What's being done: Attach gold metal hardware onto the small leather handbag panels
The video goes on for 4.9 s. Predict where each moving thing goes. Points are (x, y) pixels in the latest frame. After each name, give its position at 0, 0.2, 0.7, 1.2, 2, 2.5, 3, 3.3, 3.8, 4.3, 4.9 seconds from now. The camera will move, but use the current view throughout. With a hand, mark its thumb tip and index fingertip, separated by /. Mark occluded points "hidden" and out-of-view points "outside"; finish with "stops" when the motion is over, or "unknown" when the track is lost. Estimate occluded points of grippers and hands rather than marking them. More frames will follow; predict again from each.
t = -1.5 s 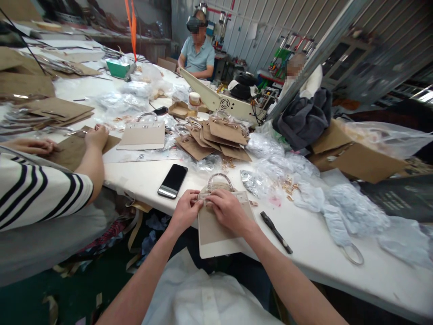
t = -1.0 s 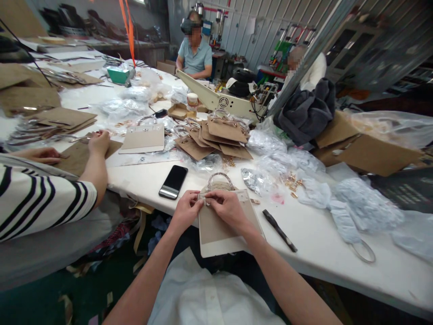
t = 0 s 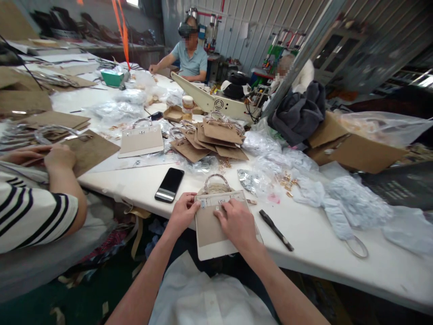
black metal hand tool: (276, 229) (276, 229) (276, 229) hidden hidden hidden hidden hidden hidden (266, 213) (298, 221)
left hand: (200, 202)/(201, 205) (201, 202)/(201, 200) (218, 193)/(217, 186) (236, 201)/(238, 192) (236, 202)/(238, 192) (236, 202)/(238, 192) (236, 203)/(238, 192) (236, 202)/(238, 192) (236, 203)/(238, 192) (237, 197)/(237, 192) (239, 199)/(238, 194)
right hand: (219, 210)/(221, 211) (221, 211)/(218, 215) (229, 213)/(222, 213) (254, 197)/(248, 198) (243, 199)/(240, 201) (245, 198)/(240, 193) (244, 197)/(238, 196) (244, 197)/(239, 196) (245, 197)/(238, 195) (261, 214)/(266, 214) (289, 199)/(295, 218)

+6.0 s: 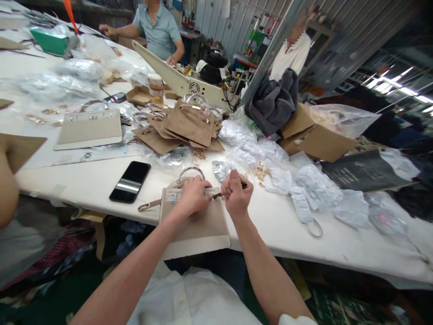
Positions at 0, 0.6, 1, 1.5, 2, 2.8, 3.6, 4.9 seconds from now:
black metal hand tool: (228, 191) (221, 189) (226, 193) (213, 184) (220, 191) (220, 189) (221, 190) hidden
left hand: (210, 195)/(211, 188) (210, 193)/(211, 191) (208, 195)/(210, 191) (208, 195)/(210, 190) (207, 194)/(211, 191) (207, 197)/(211, 189) (177, 180)/(180, 171) (169, 199)/(176, 193)
right hand: (232, 171)/(232, 190) (218, 172)/(220, 192) (231, 170)/(232, 191) (211, 150)/(217, 167) (223, 168)/(223, 188) (222, 167)/(221, 189) (218, 172)/(219, 193) unknown

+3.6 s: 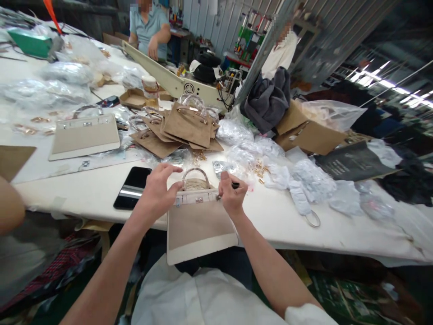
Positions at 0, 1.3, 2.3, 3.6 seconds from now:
black metal hand tool: (227, 190) hidden (183, 194) (172, 199)
left hand: (183, 183)/(185, 174) (175, 202)/(182, 196) (176, 203)/(182, 194) (172, 202)/(177, 196)

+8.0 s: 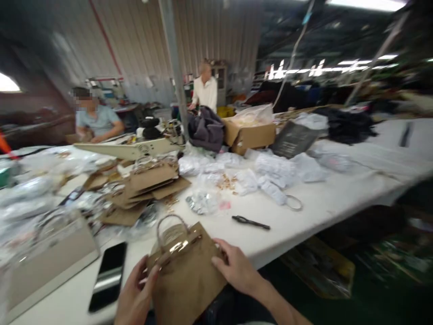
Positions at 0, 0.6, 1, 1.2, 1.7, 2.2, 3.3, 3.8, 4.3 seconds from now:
tan leather handbag panel with handle: (189, 275) (181, 281) (184, 285) (185, 285) (187, 279) (192, 271) (189, 278) (183, 271) (183, 271)
small gold metal clasp: hidden hidden hidden hidden hidden hidden (212, 215) (187, 268) (185, 274)
left hand: (160, 260)/(152, 254) (156, 269)/(141, 257) (159, 269)/(153, 262) (161, 268)/(155, 263) (162, 269)/(155, 261) (166, 266)/(159, 262) (162, 263)/(150, 249) (188, 275)/(190, 259) (185, 278)/(187, 270)
right hand: (214, 261)/(208, 244) (201, 258)/(200, 235) (190, 247)/(195, 230) (193, 241)/(199, 236) (193, 242)/(200, 235) (219, 203)/(218, 203) (212, 215)/(212, 212) (188, 270)/(188, 264) (193, 274)/(185, 273)

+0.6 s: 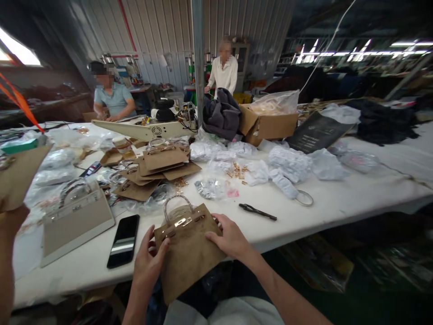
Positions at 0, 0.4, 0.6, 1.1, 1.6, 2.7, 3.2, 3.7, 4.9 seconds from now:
tan leather handbag panel with handle: (189, 252) (192, 255) (193, 255) (195, 250) (199, 245) (198, 250) (191, 243) stops
small gold metal clasp: hidden hidden hidden hidden hidden (224, 198) (199, 240) (197, 244) (207, 251)
left hand: (169, 238)/(156, 226) (172, 239)/(166, 232) (174, 238)/(168, 233) (174, 238)/(167, 232) (177, 237)/(171, 233) (176, 233)/(165, 221) (200, 246)/(202, 233) (197, 248)/(199, 242) (205, 255)/(210, 249)
right hand: (209, 235)/(210, 216) (199, 224)/(204, 210) (202, 220)/(208, 217) (203, 221)/(209, 215) (230, 188)/(229, 188) (225, 198)/(224, 195) (200, 242)/(200, 237) (204, 245)/(197, 243) (214, 251)/(212, 255)

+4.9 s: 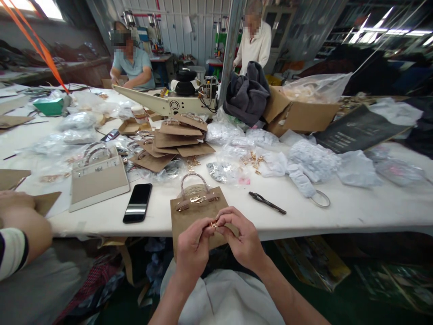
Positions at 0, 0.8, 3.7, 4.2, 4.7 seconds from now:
small gold metal clasp: (214, 225) (215, 224) hidden (222, 244) (227, 241)

